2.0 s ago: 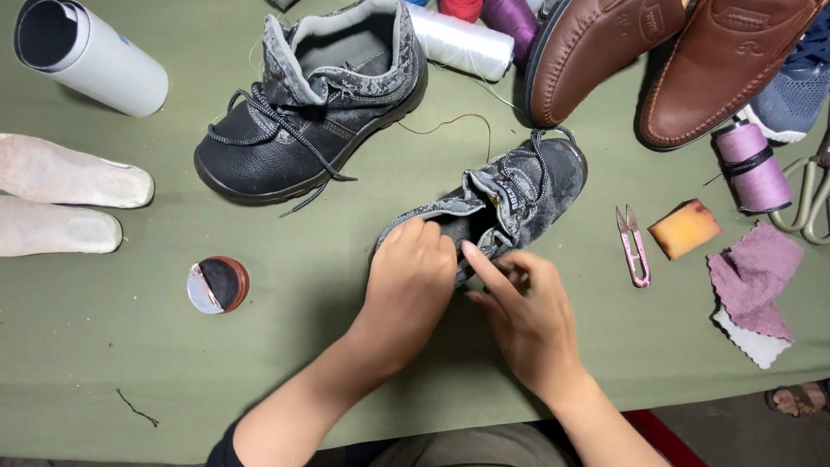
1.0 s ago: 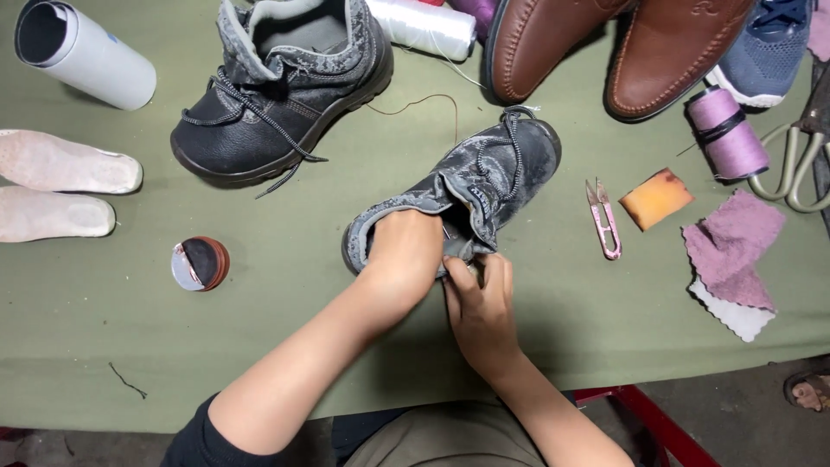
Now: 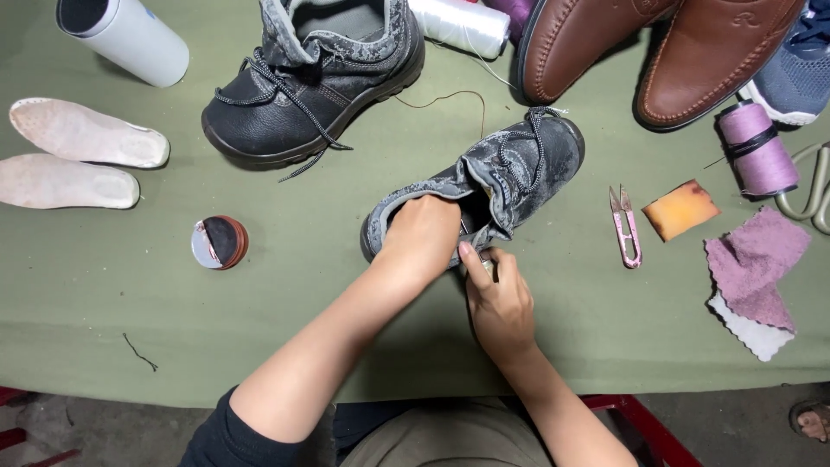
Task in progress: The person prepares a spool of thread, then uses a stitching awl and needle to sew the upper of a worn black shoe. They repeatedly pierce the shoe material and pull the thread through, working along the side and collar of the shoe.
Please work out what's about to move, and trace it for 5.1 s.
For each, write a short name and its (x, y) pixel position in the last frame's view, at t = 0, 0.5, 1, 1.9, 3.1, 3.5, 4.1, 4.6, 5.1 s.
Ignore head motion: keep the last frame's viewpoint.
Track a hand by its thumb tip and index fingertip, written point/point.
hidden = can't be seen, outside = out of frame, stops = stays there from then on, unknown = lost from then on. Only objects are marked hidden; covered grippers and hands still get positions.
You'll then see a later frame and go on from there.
left hand: (452, 232)/(443, 232) (452, 204)/(453, 212) (458, 210)/(451, 199) (443, 201)/(430, 224) (441, 215)/(433, 228) (444, 222)/(442, 230) (430, 233)/(431, 239) (430, 235)/(429, 242) (454, 269)/(435, 244)
right hand: (477, 269)/(462, 247) (477, 269)/(470, 251) (478, 270)/(471, 255) (475, 268)/(514, 223) (474, 276)/(488, 234) (473, 273)/(488, 237) (479, 279)/(483, 273) (469, 276)/(479, 247) (468, 276)/(479, 244)

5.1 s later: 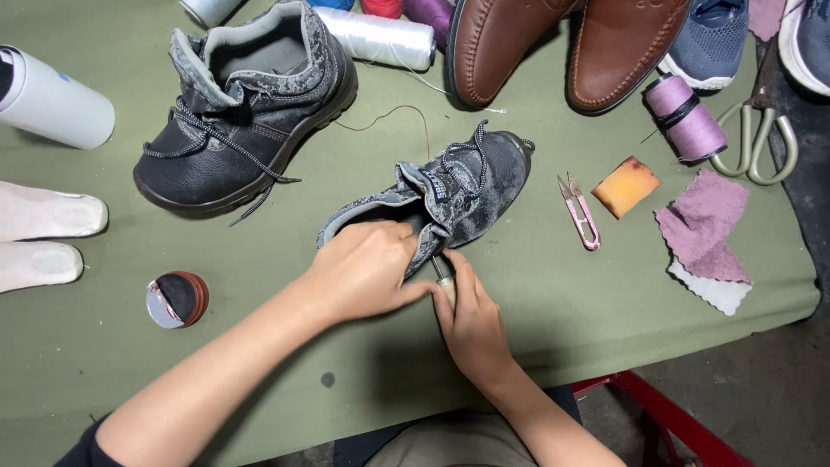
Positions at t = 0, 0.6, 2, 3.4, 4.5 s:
worn black shoe with grey collar: (431, 204) (422, 179) (427, 185) (421, 178) (416, 175)
wooden-handled stitching awl: (447, 287) (436, 261) (437, 266) (443, 266) (507, 238)
left hand: (421, 283)/(398, 261) (416, 233)/(398, 226) (414, 223)/(398, 234) (415, 218)/(395, 230) (415, 232)/(397, 216)
right hand: (438, 286)/(443, 252) (427, 260)/(437, 224) (433, 271)/(434, 266) (436, 275)/(435, 273) (499, 254)/(507, 233)

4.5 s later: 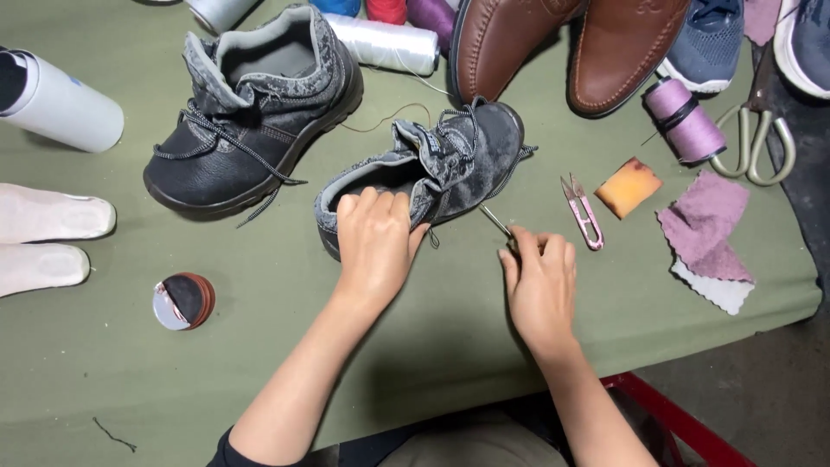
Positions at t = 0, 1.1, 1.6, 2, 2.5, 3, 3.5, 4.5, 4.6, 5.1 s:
wooden-handled stitching awl: (511, 239) (520, 254) stops
length of black thread: (433, 239) (440, 235) (444, 233) (433, 241) (435, 244) (436, 257) (425, 283) (469, 276) (469, 278) (463, 251)
left hand: (420, 232)/(403, 216) (379, 197)/(376, 212) (393, 202)/(386, 203) (393, 201)/(388, 203) (392, 203)/(386, 202) (388, 194)/(384, 202) (389, 197)/(392, 206) (335, 219)/(328, 223) (346, 221)/(341, 225) (374, 189)/(378, 182)
right hand: (503, 254)/(511, 234) (452, 240)/(450, 243) (454, 236)/(453, 236) (439, 250)/(446, 252) (449, 267)/(436, 269) (455, 298)/(442, 307) (415, 372)/(409, 373) (521, 341)/(510, 332) (528, 340)/(515, 335) (523, 275)/(526, 277)

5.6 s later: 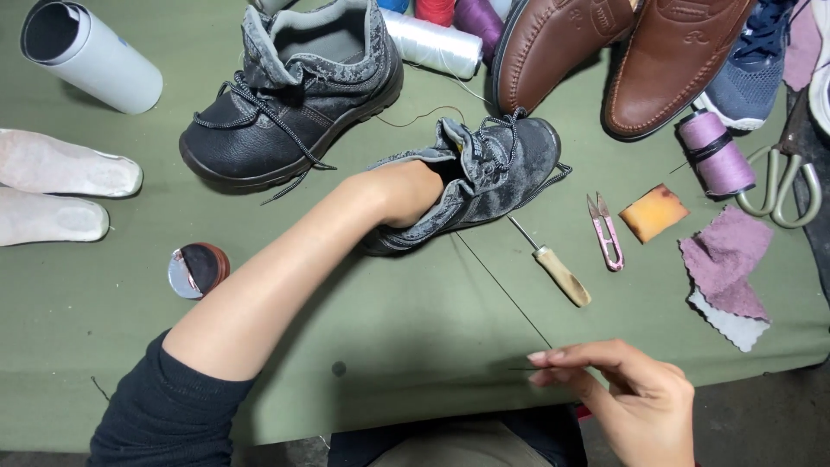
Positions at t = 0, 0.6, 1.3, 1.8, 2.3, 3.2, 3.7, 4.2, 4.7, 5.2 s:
wooden-handled stitching awl: (554, 266) (554, 266) (554, 266) (554, 266) (554, 266) (554, 266) (554, 266) (560, 262) (550, 279) (487, 287)
length of black thread: (502, 288) (497, 284) (494, 277) (492, 267) (487, 251) (478, 192) (441, 288) (440, 307) stops
left hand: (430, 204)/(449, 190) (425, 215)/(429, 210) (443, 185)/(442, 192) (434, 191)/(449, 180) (445, 173)/(430, 177) (475, 186)/(453, 191) (337, 199)/(339, 211) (433, 235)/(423, 198) (432, 242)/(415, 219) (430, 243)/(411, 220)
right hand: (558, 363)/(554, 370) (548, 356)/(552, 357) (562, 314)/(567, 313) (549, 292)/(554, 296) (553, 252)/(557, 257) (499, 203)/(501, 213) (402, 393)/(411, 392) (548, 274)/(559, 256) (539, 279)/(543, 264) (479, 287)/(471, 267)

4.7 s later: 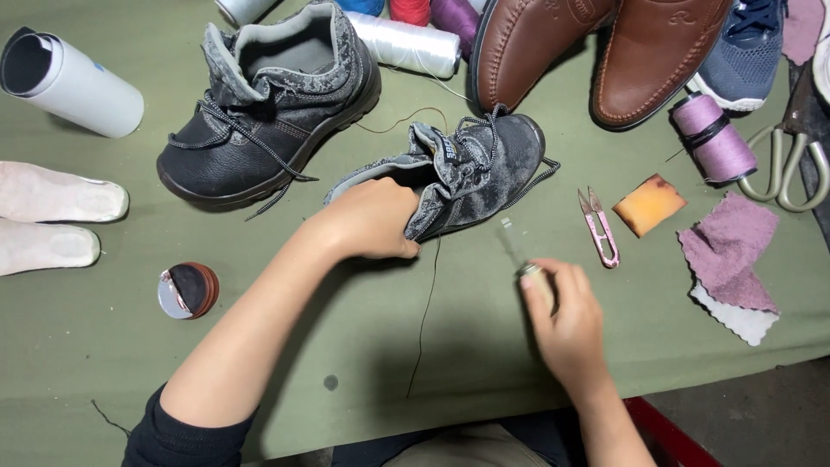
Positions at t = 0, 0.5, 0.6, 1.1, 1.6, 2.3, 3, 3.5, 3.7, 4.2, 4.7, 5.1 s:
wooden-handled stitching awl: (536, 282) (471, 292) (472, 289) (472, 286) (472, 281) (457, 270) (463, 268) (463, 258) (456, 258) (457, 265) (455, 255) (449, 244)
right hand: (527, 281)/(531, 265) (464, 293)/(456, 272) (464, 291)/(456, 271) (460, 290)/(452, 267) (461, 290)/(454, 266) (451, 285)/(446, 262) (454, 275)/(442, 260) (453, 278)/(446, 256) (457, 272)/(444, 256) stops

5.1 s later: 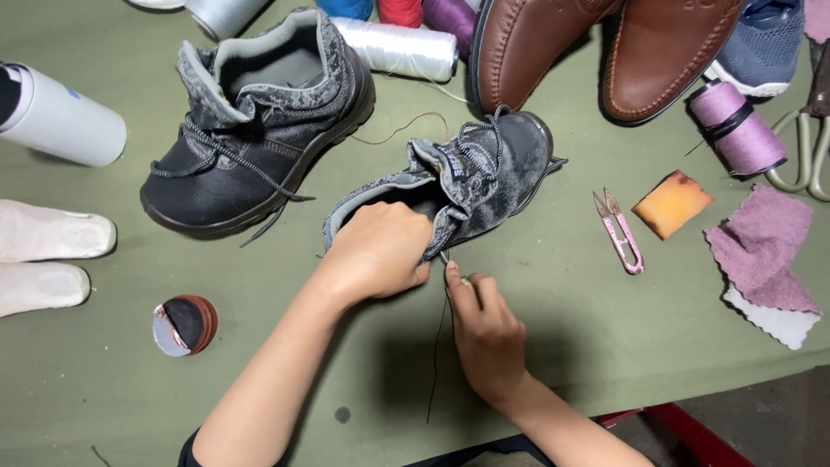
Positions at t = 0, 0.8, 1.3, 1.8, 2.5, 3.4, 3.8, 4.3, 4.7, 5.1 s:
worn black shoe with grey collar: (441, 189) (443, 191) (442, 196) (443, 196) (445, 191) (455, 226) (450, 218) (449, 219) (454, 222) (456, 224)
wooden-handled stitching awl: (458, 278) (480, 295) (466, 279) (459, 280) (459, 311) (500, 323) hidden hidden hidden hidden
length of black thread: (437, 341) (437, 341) (437, 341) (437, 341) (437, 341) (427, 362) (408, 252) (413, 355) (428, 363) (436, 373)
left hand: (417, 265)/(401, 253) (421, 256)/(412, 247) (419, 258)/(414, 245) (424, 260)/(411, 241) (427, 256)/(415, 247) (413, 287)/(423, 291) (399, 284)/(400, 307) (425, 291)/(414, 293) (423, 281)/(424, 291) (422, 309)/(430, 314)
right hand: (467, 287)/(451, 271) (470, 277)/(453, 262) (459, 281)/(452, 261) (466, 282)/(453, 264) (462, 279)/(459, 235) (487, 313)/(494, 297) (481, 303)/(485, 288) (476, 315)/(487, 294) (474, 315)/(488, 296) (466, 308)/(486, 284)

